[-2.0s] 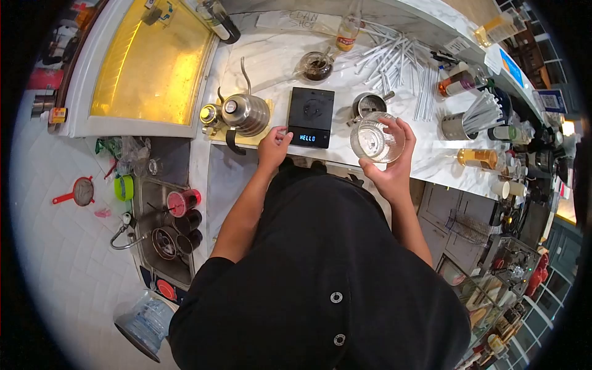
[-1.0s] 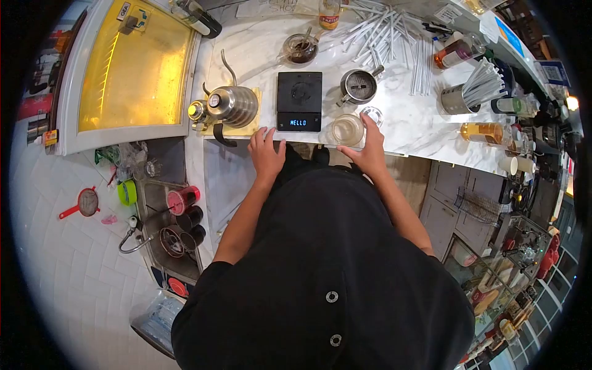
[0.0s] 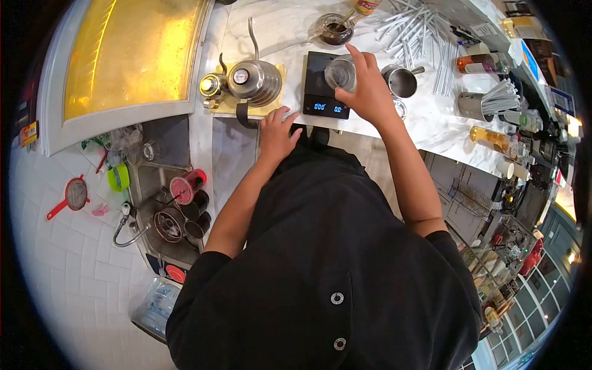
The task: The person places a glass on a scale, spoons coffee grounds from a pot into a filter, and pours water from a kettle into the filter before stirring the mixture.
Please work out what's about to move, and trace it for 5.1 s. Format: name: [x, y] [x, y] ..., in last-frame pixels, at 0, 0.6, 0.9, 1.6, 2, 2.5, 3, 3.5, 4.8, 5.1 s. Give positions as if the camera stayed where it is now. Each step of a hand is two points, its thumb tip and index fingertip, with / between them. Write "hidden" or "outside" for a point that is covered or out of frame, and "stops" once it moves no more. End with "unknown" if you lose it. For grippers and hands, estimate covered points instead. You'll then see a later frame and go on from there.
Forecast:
metal coffee filter cup: [400, 81] [400, 81] [400, 81] [400, 81] [400, 81] [400, 81] [399, 83] [384, 74] [341, 68] [341, 68]
left hand: [299, 129]/[298, 111] [298, 129]/[296, 113] [299, 126]/[296, 110] [312, 113]/[310, 92] [366, 111]/[369, 89] [392, 105]/[381, 92] [386, 93]/[383, 95] [366, 90]/[368, 91] [305, 46]/[304, 47] [319, 30]/[307, 25]
right hand: [340, 87]/[349, 43] [331, 82]/[336, 41] [326, 85]/[338, 42] [358, 117]/[396, 86] [428, 96]/[451, 81] [434, 96]/[447, 81] [438, 92]/[449, 74] [434, 89]/[446, 69] [396, 68]/[411, 51] [373, 34]/[385, 19]

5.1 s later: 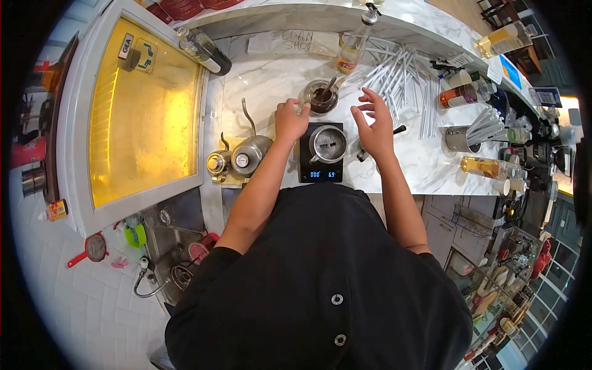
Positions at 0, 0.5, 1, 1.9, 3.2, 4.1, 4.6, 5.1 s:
glass teapot of coffee grounds: [320, 96] [318, 99] [316, 98] [301, 146] [309, 139] [318, 128] [299, 115] [312, 122]
metal spoon: [329, 86] [334, 93] [337, 102] [305, 183] [318, 169] [340, 147] [359, 145] [346, 163]
left hand: [307, 101]/[295, 96] [309, 101]/[304, 102] [288, 116]/[288, 111] [266, 182]/[254, 178] [276, 173]/[266, 163] [296, 161]/[285, 155] [282, 143]/[272, 141] [288, 151]/[276, 146]
right hand: [353, 108]/[362, 88] [356, 119]/[366, 98] [337, 131]/[357, 98] [321, 188]/[316, 188] [329, 178]/[330, 175] [362, 151]/[354, 142] [373, 154]/[369, 146] [366, 176]/[368, 168]

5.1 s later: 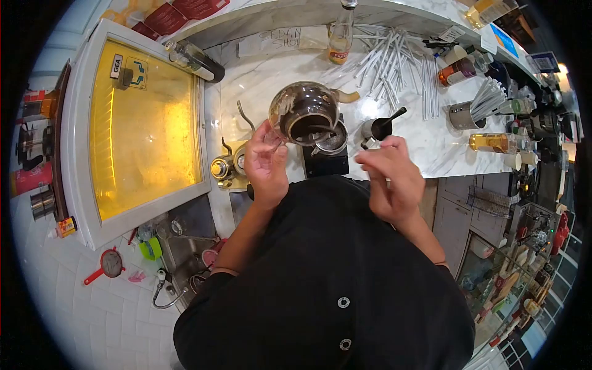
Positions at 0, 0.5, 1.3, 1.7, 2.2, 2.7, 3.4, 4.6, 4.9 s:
glass teapot of coffee grounds: [304, 113] [307, 126] [302, 114] [292, 112] [304, 126] [301, 127] [304, 122] [302, 126] [304, 131]
metal spoon: [340, 148] [324, 159] [355, 138] [348, 142] [320, 156] [321, 156] [344, 138] [317, 159] [321, 161]
left hand: [284, 145]/[272, 141] [285, 167]/[268, 161] [284, 149]/[273, 145] [274, 142]/[265, 143] [282, 162]/[266, 155] [283, 167]/[265, 162] [288, 155]/[275, 151] [281, 161]/[266, 155] [284, 168]/[269, 162]
right hand: [364, 159]/[363, 150] [341, 177]/[335, 169] [385, 142]/[371, 134] [359, 156]/[354, 148] [339, 172]/[331, 161] [337, 173]/[331, 160] [359, 136]/[344, 129] [335, 175]/[326, 165] [337, 177]/[329, 166]

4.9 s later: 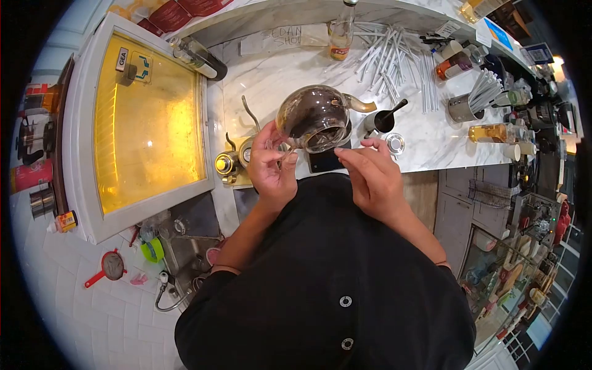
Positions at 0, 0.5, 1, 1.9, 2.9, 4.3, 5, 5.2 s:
glass teapot of coffee grounds: [314, 117] [315, 129] [320, 122] [291, 120] [326, 122] [298, 124] [321, 128] [320, 128]
metal spoon: [331, 145] [349, 154] [364, 137] [361, 114] [351, 141] [361, 121] [347, 143] [349, 146]
left hand: [294, 155]/[279, 149] [299, 165]/[285, 161] [309, 157]/[299, 156] [286, 152]/[280, 157] [320, 157]/[304, 159] [293, 155]/[285, 157] [312, 165]/[299, 165] [312, 162]/[300, 164]
right hand: [347, 162]/[340, 149] [356, 156]/[343, 149] [384, 136]/[369, 130] [379, 125]/[372, 116] [363, 148]/[356, 138] [378, 134]/[372, 124] [366, 153]/[358, 143] [364, 155]/[357, 146]

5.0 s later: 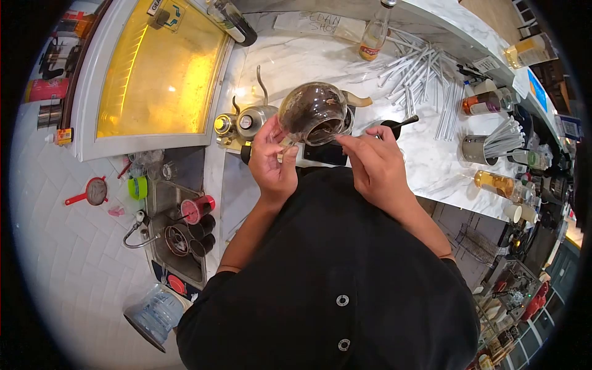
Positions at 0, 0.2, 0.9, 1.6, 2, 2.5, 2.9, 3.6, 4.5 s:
glass teapot of coffee grounds: [313, 113] [312, 113] [308, 111] [292, 105] [292, 106] [306, 112] [309, 113] [310, 110] [292, 104]
metal spoon: [331, 134] [332, 137] [345, 126] [363, 115] [352, 117] [317, 129] [322, 133] [339, 122] [350, 111]
left hand: [293, 146]/[280, 142] [294, 143]/[281, 141] [291, 142]/[280, 139] [277, 131]/[270, 132] [278, 133]/[272, 133] [286, 141]/[275, 140] [289, 143]/[277, 141] [292, 135]/[284, 134] [276, 128]/[271, 129]
right hand: [349, 150]/[341, 136] [346, 151]/[339, 139] [365, 124]/[351, 119] [382, 122]/[373, 115] [368, 135]/[361, 123] [333, 146]/[325, 133] [337, 146]/[330, 134] [355, 119]/[343, 116] [362, 123]/[354, 113]

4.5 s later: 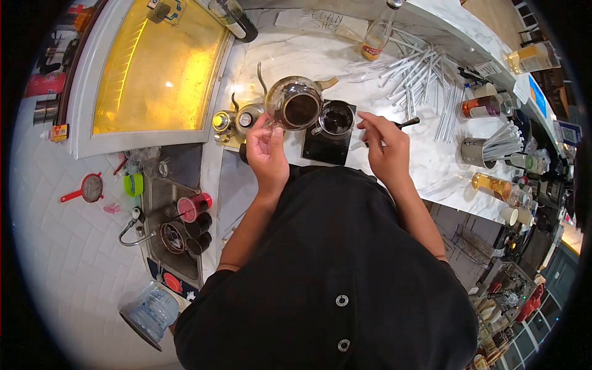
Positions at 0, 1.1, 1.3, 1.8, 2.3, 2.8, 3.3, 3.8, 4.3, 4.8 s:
glass teapot of coffee grounds: [294, 103] [321, 119] [322, 119] [305, 108] [290, 103] [299, 103] [316, 115] [319, 117] [309, 110] [294, 104]
metal spoon: [353, 112] [340, 144] [354, 143] [356, 129] [364, 114] [349, 127] [335, 141] [347, 143] [349, 127] [363, 116]
left hand: [277, 127]/[272, 128] [298, 155]/[281, 150] [300, 155]/[285, 149] [290, 142]/[277, 140] [275, 132]/[267, 133] [283, 133]/[273, 132] [293, 152]/[280, 143] [298, 151]/[284, 144] [292, 140]/[281, 137] [279, 132]/[271, 133]
right hand: [364, 124]/[357, 113] [353, 157]/[345, 147] [363, 141]/[350, 136] [381, 130]/[366, 123] [381, 122]/[374, 113] [367, 143]/[362, 133] [349, 154]/[343, 145] [354, 145]/[345, 139] [370, 127]/[357, 120] [381, 119]/[371, 113]

